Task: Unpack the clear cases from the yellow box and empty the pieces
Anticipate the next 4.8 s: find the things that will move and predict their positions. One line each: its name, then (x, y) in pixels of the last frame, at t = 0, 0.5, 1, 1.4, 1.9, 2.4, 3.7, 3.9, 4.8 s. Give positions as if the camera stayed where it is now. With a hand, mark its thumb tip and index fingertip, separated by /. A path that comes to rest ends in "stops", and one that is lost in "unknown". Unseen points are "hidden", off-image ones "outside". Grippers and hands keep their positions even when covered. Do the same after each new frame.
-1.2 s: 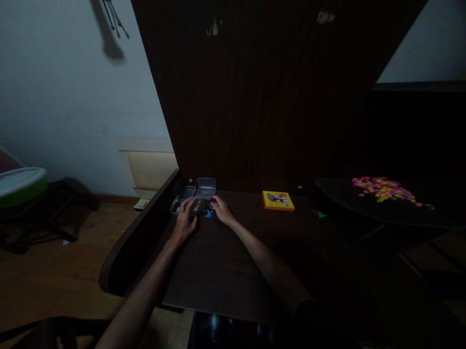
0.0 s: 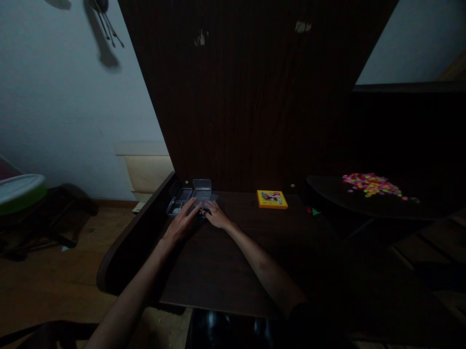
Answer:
clear plastic hinged case: (206, 202) (204, 194) (204, 201) (207, 193) (221, 191) stops
left hand: (191, 217)/(202, 206) (197, 206)/(200, 190) (194, 210)/(200, 195) (204, 205)/(201, 190) (209, 209)/(207, 198) (213, 210)/(207, 200) (213, 211)/(214, 206) (213, 211)/(216, 208) (211, 218)/(208, 203)
right hand: (204, 213)/(198, 204) (206, 208)/(203, 200) (207, 210)/(202, 204) (211, 205)/(208, 203) (228, 202)/(226, 205) (227, 201)/(227, 203) (227, 200)/(226, 201) (227, 201)/(226, 198) (272, 207)/(267, 196)

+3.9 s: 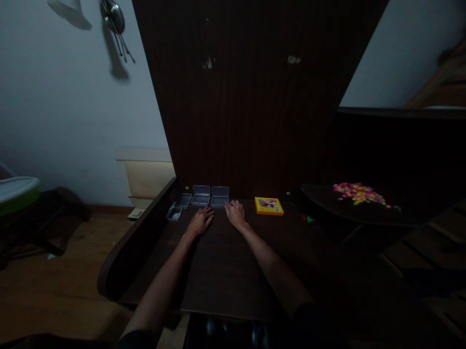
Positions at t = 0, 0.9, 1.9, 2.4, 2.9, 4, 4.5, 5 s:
yellow hinged box: (269, 206) (267, 205) (264, 216) (263, 220) (258, 220) (228, 205) (224, 201) (219, 204)
bunch of small green pieces: hidden hidden hidden (263, 229) (249, 237) (209, 209) stops
left hand: (212, 217)/(215, 213) (210, 223)/(207, 209) (211, 216)/(213, 211) (249, 232)/(247, 216) (234, 221)/(229, 213) (205, 206)/(205, 200) (200, 216)/(197, 205) (211, 222)/(204, 206)
right hand: (226, 207)/(225, 204) (269, 214)/(265, 203) (266, 220)/(263, 201) (269, 205)/(267, 207) (270, 201)/(271, 201) (225, 210)/(224, 207) (221, 208)/(222, 206) (216, 210)/(213, 210)

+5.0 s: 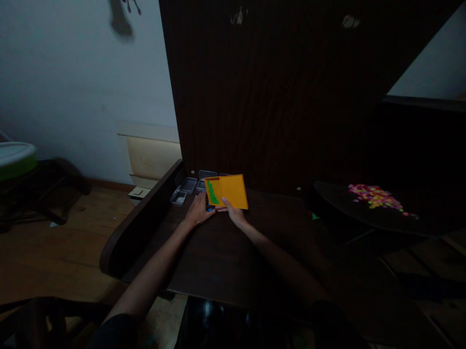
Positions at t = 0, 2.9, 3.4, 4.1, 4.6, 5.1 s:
yellow hinged box: (226, 192) (223, 198) (218, 203) (271, 189) (271, 201) (263, 199)
bunch of small green pieces: (213, 195) (213, 206) stops
right hand: (222, 198)/(218, 198) (221, 205)/(219, 202) (221, 209)/(217, 196) (271, 193)/(268, 208) (277, 200)/(274, 204) (268, 196)/(267, 199)

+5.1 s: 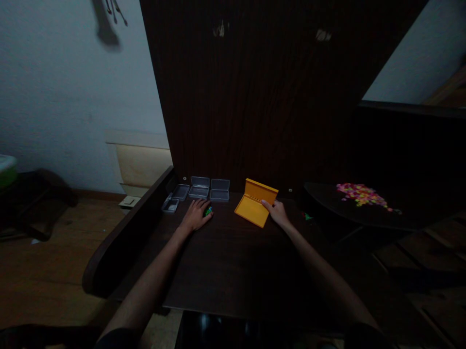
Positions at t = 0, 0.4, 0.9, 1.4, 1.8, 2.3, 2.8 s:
yellow hinged box: (256, 203) (250, 201) (246, 200) (246, 197) stops
right hand: (261, 200)/(261, 202) (255, 198)/(255, 200) (250, 197)/(253, 199) unknown

